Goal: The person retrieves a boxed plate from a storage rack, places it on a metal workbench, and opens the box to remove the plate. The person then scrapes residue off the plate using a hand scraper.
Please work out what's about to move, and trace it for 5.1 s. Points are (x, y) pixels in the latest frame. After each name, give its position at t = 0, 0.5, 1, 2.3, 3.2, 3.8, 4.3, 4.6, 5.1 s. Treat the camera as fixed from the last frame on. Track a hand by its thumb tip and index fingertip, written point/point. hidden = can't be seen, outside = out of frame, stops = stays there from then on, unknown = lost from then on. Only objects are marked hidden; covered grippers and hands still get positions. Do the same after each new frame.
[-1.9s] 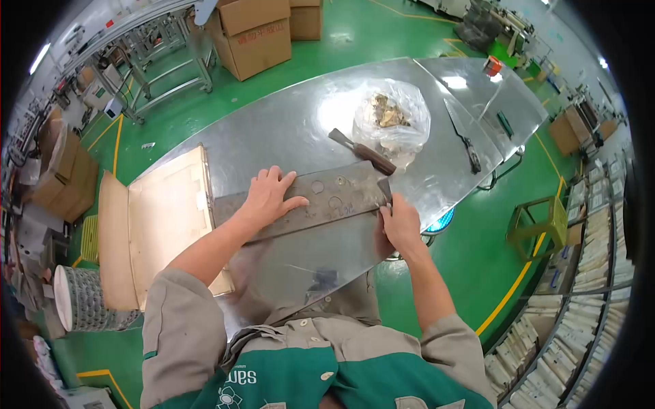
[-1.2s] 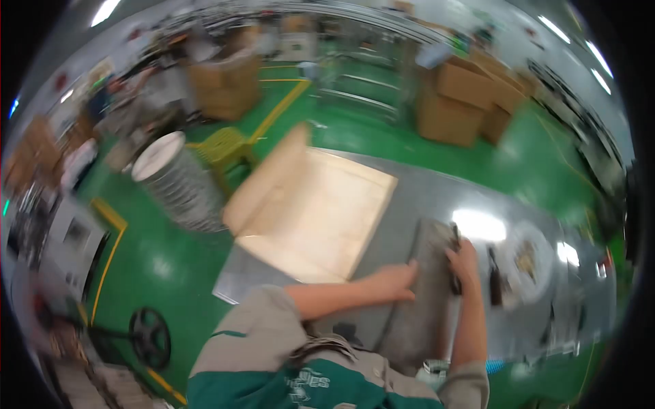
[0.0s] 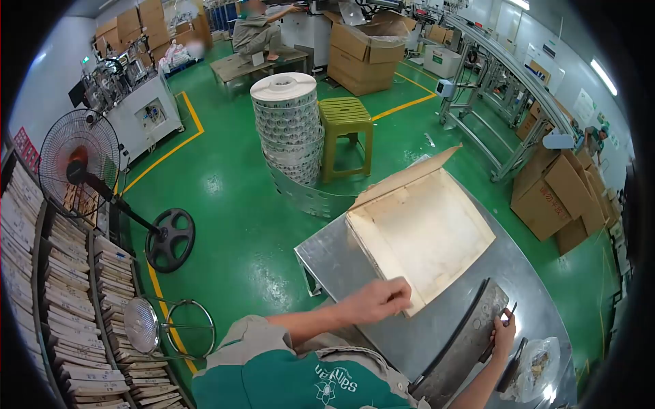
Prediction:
dark-handled hand scraper: (500, 329) (501, 328) (501, 332) (503, 327) (504, 327) (568, 361) (565, 376) (569, 390) hidden
left hand: (407, 303)/(402, 302) (194, 368)/outside (201, 291)/(260, 334) unknown
right hand: (498, 318)/(504, 310) (498, 318)/(506, 310) (499, 320)/(506, 310) (498, 320)/(506, 311) (502, 317)/(509, 311) (567, 384)/(569, 353) unknown

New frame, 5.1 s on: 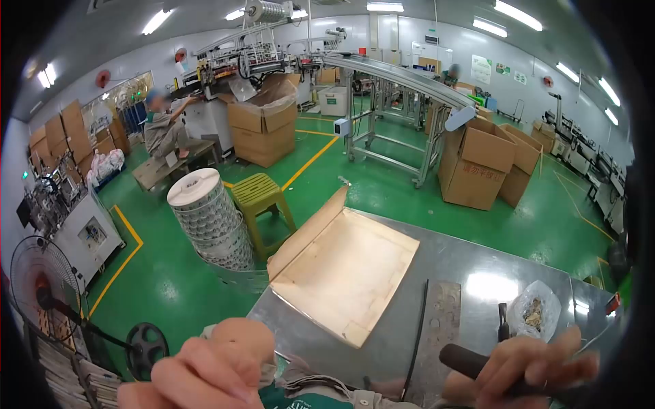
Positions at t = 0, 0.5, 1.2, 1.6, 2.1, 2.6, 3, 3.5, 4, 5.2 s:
dark-handled hand scraper: (517, 378) (498, 305) (461, 314) (461, 316) (464, 307) (463, 309) (464, 307) (462, 307) (463, 308) (464, 317)

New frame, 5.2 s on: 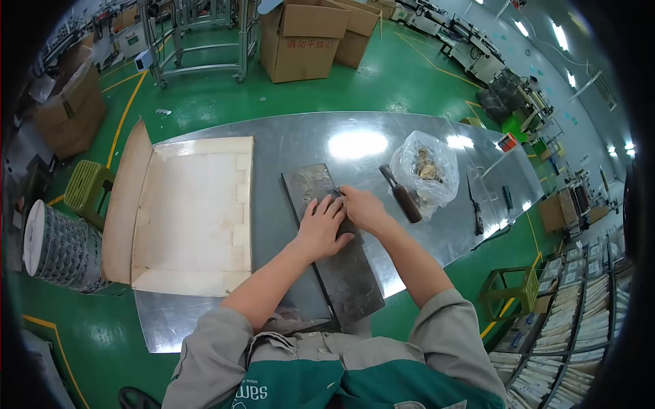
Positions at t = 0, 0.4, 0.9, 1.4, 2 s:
dark-handled hand scraper: (347, 199) (342, 192) (342, 186) (340, 200) (329, 203)
right hand: (348, 199)/(347, 193) (340, 198)/(342, 184) (340, 190)/(339, 180) (338, 197)/(335, 191) (326, 206)/(325, 196)

